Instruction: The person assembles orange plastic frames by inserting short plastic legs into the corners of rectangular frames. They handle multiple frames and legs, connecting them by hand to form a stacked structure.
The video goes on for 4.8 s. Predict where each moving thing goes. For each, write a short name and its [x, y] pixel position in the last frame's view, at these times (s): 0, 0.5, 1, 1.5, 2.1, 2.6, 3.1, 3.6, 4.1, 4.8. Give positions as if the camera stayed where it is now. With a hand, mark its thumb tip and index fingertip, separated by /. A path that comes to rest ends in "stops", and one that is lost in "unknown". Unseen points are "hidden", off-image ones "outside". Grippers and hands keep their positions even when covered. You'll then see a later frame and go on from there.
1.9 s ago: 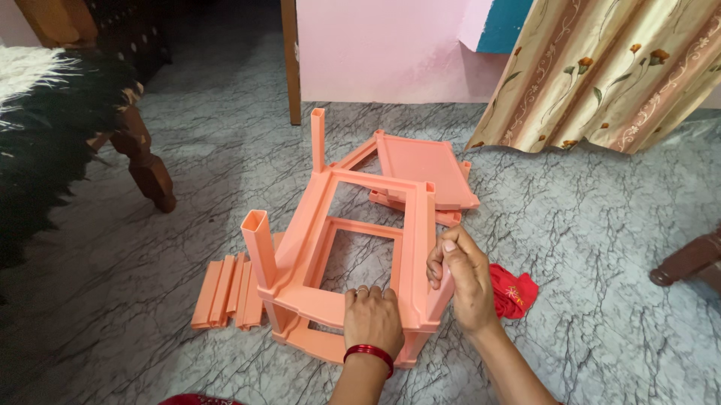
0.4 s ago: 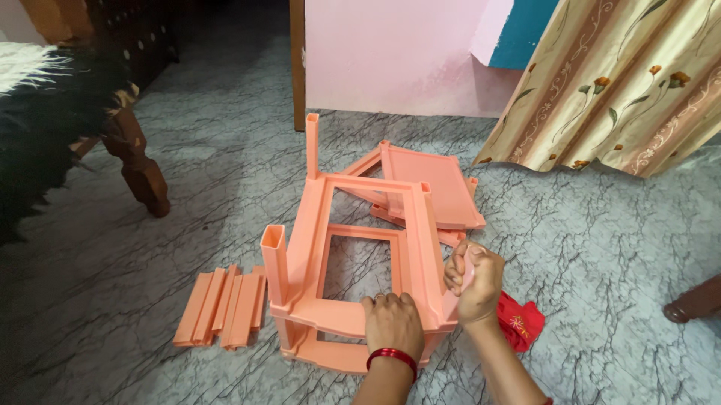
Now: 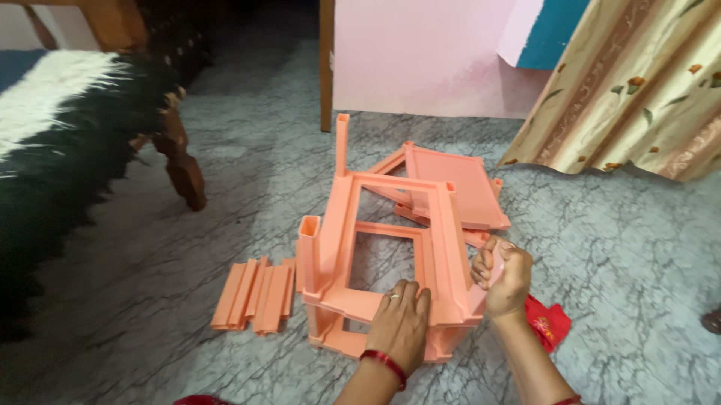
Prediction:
orange plastic rack assembly: [392, 261] [387, 267] [385, 258] [389, 255] [395, 261] [406, 282] [391, 312] [396, 314] [371, 286] [401, 288]
short orange plastic leg: [488, 277] [492, 280] [494, 277] [492, 279] [493, 278] [494, 295] [380, 351] [343, 338] stops
short orange plastic leg: [243, 292] [243, 292] [243, 292] [244, 287] [237, 294] [184, 155] [659, 212] [648, 314] [659, 286] [605, 278]
left hand: [418, 319]/[423, 291] [264, 315]/[270, 302] [261, 316]/[262, 304] [255, 319]/[253, 314] [264, 327]/[258, 321] [225, 214]/[223, 208] [455, 253]/[462, 240] [506, 315]/[515, 302] [423, 344]/[423, 285] [462, 346]/[445, 293]
right hand: [508, 244]/[491, 264] [512, 248]/[498, 265] [517, 245]/[503, 260] [512, 246]/[498, 263] [511, 245]/[495, 265] [509, 257]/[498, 279] [376, 313]/[381, 320] [559, 266]/[520, 239] [627, 256]/[621, 229] [573, 275]/[585, 242]

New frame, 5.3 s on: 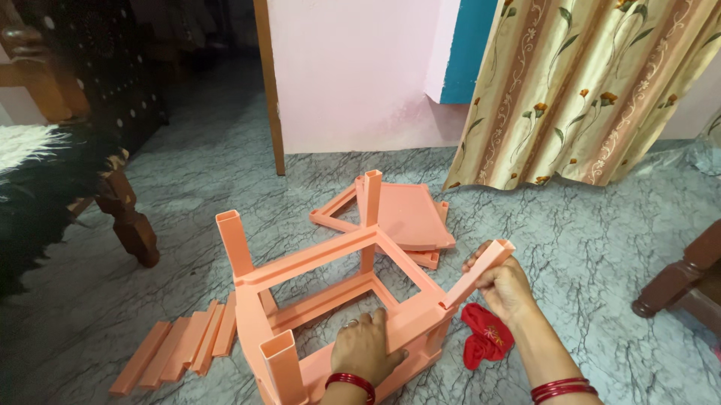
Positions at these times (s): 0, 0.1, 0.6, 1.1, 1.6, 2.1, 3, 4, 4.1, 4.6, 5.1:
short orange plastic leg: [478, 273] [474, 272] [458, 264] [453, 268] [444, 267] [449, 273] [432, 276] [424, 275] [427, 274] [434, 271] [429, 260]
right hand: [481, 284]/[481, 257] [481, 282]/[480, 256] [473, 278]/[466, 251] [469, 287]/[465, 259] [451, 261]/[451, 256] [461, 283]/[448, 274] [422, 235]/[428, 238] [424, 243]/[430, 244] [424, 243]/[428, 242] [419, 235]/[429, 236] [410, 227]/[420, 232]

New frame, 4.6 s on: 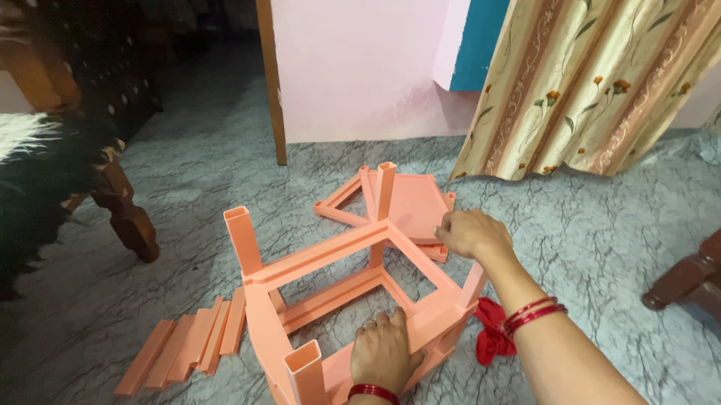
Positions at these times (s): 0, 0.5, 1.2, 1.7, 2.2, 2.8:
orange plastic rack assembly: [354, 307] [354, 304] [351, 303] [353, 304] [330, 298] [335, 270]
short orange plastic leg: [474, 278] [470, 267] [470, 268] [480, 252] stops
left hand: [424, 357]/[393, 319] [424, 354]/[393, 312] [421, 352]/[391, 311] [422, 352]/[392, 313] [410, 326]/[377, 296] [407, 298]/[375, 267]
right hand: [436, 232]/[446, 232] [427, 223]/[437, 228] [433, 234]/[439, 230] [493, 198]/[477, 205] [499, 283]/[487, 284] [438, 245]/[432, 246]

